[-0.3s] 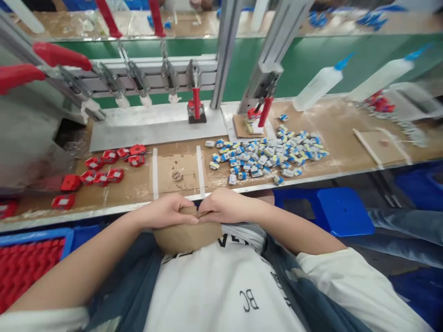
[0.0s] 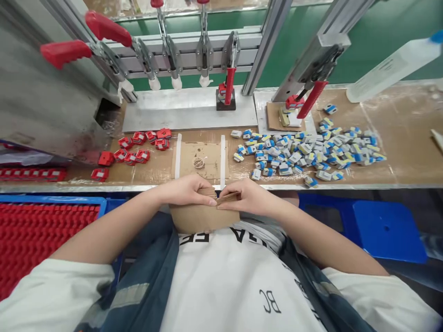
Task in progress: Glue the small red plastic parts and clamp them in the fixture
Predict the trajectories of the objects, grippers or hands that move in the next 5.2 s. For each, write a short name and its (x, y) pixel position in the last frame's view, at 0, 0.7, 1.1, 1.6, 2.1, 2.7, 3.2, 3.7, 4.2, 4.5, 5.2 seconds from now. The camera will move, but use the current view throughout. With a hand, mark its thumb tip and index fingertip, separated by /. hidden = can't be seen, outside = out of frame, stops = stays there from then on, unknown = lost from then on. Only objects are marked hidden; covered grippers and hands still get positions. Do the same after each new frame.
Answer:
large brown cardboard sheet: (201, 218) (187, 216) (194, 204) (173, 229) (148, 174) (125, 123) stops
small torn cardboard piece: hidden hidden (210, 203) (211, 235) (233, 198) (236, 179) (188, 99) (193, 120) (226, 111) (222, 64) outside
long red-handled press lever: (311, 100) (311, 100) (311, 100) (311, 100) (311, 100) (311, 100) (314, 95) outside outside stops
red-handled toggle clamp lever: (229, 86) (229, 86) (229, 86) (229, 86) (229, 86) (229, 86) (229, 86) (229, 86) (229, 86) (232, 75) (241, 30)
small red plastic part: (294, 101) (294, 101) (294, 101) (294, 101) (294, 101) (294, 101) (294, 101) (294, 101) (309, 97) (255, 100) hidden
left hand: (217, 206)/(204, 203) (203, 209)/(203, 209) (195, 212)/(189, 214) (192, 227)/(193, 224) (132, 142)/(134, 143) (207, 163)/(208, 151) (187, 90)/(181, 98) (189, 114)/(186, 115) (233, 99)/(230, 103) (233, 48)/(237, 53) outside
right hand: (220, 208)/(222, 206) (211, 204)/(213, 202) (205, 207)/(206, 211) (205, 223)/(197, 226) (234, 192)/(229, 188) (227, 176)/(233, 174) (321, 91)/(325, 104) outside (297, 98)/(306, 93) (244, 110)/(247, 103) unknown

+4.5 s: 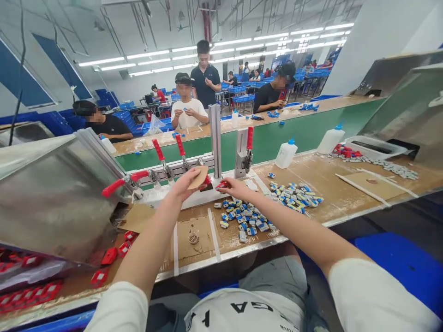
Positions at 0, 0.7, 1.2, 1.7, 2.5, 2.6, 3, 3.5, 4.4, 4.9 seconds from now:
small torn cardboard piece: (198, 177) (190, 158) (184, 187) (184, 206) (181, 198) (180, 197) (175, 196) (174, 194) (181, 196) (184, 195)
pale yellow mold block: (249, 188) (249, 188) hidden hidden (197, 194) (196, 192) (194, 196) (196, 187) (192, 204) (193, 202)
white paper scrap: (254, 190) (254, 190) hidden hidden (189, 200) (188, 199) (187, 203) (194, 211) stops
red-handled toggle clamp lever: (205, 177) (204, 164) stops
pile of blue, white and yellow parts: (267, 208) (267, 208) (267, 208) (267, 208) (267, 208) (267, 208) (267, 208) (267, 208) (257, 209) (260, 210)
left hand: (201, 172)/(204, 171) (194, 153)/(198, 153) (185, 179)/(187, 176) (183, 200)/(180, 194) (183, 196)/(187, 197) (182, 196)/(187, 197) (183, 198)/(183, 194) (177, 198)/(178, 196) (193, 208)/(188, 196) (194, 206)/(191, 196)

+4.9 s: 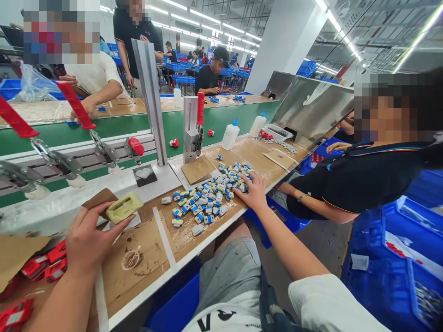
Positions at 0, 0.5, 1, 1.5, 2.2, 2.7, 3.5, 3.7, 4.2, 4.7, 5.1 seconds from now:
small torn cardboard piece: (101, 200) (98, 198) (99, 198) (105, 200) (102, 201) (100, 203) (110, 199) (107, 198) (97, 200) (97, 202) (108, 205)
pale yellow mold block: (124, 207) (123, 206) (124, 206) (124, 210) (116, 210) (112, 214) (122, 211) (121, 211) (118, 211) (119, 211) (124, 211)
pile of blue, white and yellow parts: (211, 194) (206, 190) (209, 189) (219, 188) (225, 177) (224, 183) stops
left hand: (126, 213)/(117, 199) (125, 210)/(116, 199) (124, 212)/(116, 198) (130, 214)/(115, 204) (130, 215)/(113, 210) (127, 216)/(109, 208) (133, 214)/(117, 206) (135, 214)/(116, 207) (132, 212)/(112, 208) (133, 213)/(112, 209) (135, 216)/(118, 212)
right hand: (235, 189)/(239, 177) (231, 169)/(235, 160) (216, 193)/(212, 185) (212, 199)/(207, 188) (189, 227)/(179, 222) (121, 207)/(124, 197) (127, 205)/(131, 197) (126, 206)/(130, 196) (129, 200)/(125, 196) (129, 203)/(129, 192) (144, 182)/(144, 189)

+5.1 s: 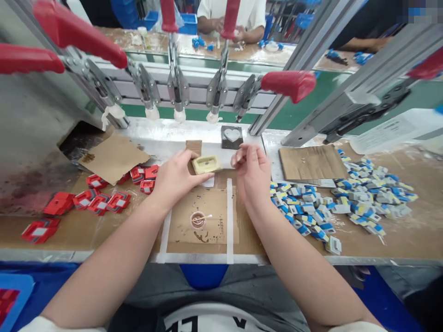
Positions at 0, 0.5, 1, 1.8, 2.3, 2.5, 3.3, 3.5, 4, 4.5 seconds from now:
small torn cardboard piece: (194, 149) (191, 144) (188, 145) (208, 166) (208, 166) (208, 170) (213, 164) (213, 166) (209, 163) (217, 162)
pale yellow mold block: (206, 164) (208, 177) stops
left hand: (211, 174)/(198, 161) (201, 159)/(202, 144) (191, 152)/(193, 143) (203, 166)/(210, 153) (212, 165)/(202, 157) (212, 168)/(201, 160) (210, 171)/(209, 163) (211, 172)/(208, 167) (212, 172)/(207, 171) (209, 168)/(209, 161)
right hand: (256, 143)/(241, 151) (301, 172)/(258, 197) (225, 172)/(224, 176) (212, 164)/(207, 154) (212, 163)/(210, 163) (212, 164)/(209, 166) (216, 169)/(213, 161) (217, 169)/(213, 164) (215, 171)/(213, 168) (213, 164)/(210, 162)

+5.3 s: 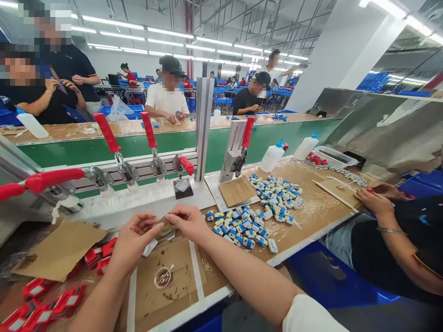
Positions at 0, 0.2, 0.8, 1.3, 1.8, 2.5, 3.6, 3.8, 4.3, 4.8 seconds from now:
pale yellow mold block: (166, 231) (166, 231) (166, 231) (166, 231) (166, 231) (165, 229) (163, 217) stops
left hand: (164, 222)/(155, 218) (167, 225)/(155, 220) (166, 221)/(166, 221) (165, 223)/(167, 222) (164, 221)/(163, 220) (166, 237)/(162, 225) (166, 222)/(167, 211) (166, 223)/(167, 212) (167, 221)/(167, 209) (172, 223)/(167, 211)
right hand: (165, 216)/(167, 221) (165, 219)/(165, 220) (170, 215)/(167, 213) (168, 220)/(159, 217) (168, 220)/(160, 217) (173, 217)/(176, 222) (170, 217)/(171, 216) (168, 218)/(171, 221) (170, 216)/(169, 201) (169, 216)/(164, 207)

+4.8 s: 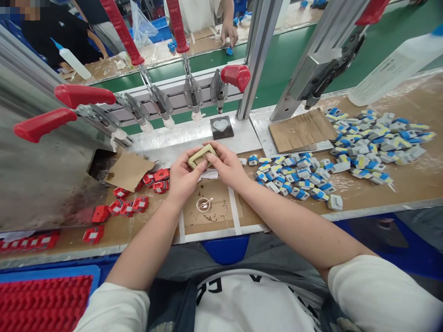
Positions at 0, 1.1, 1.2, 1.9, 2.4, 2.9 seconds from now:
left hand: (209, 161)/(203, 149) (205, 158)/(201, 152) (204, 158)/(201, 153) (202, 157)/(198, 143) (202, 166)/(202, 142) (202, 167)/(201, 152)
right hand: (205, 153)/(199, 145) (205, 159)/(199, 145) (206, 159)/(199, 148) (208, 154)/(210, 142) (204, 160)/(199, 151) (205, 158)/(208, 147)

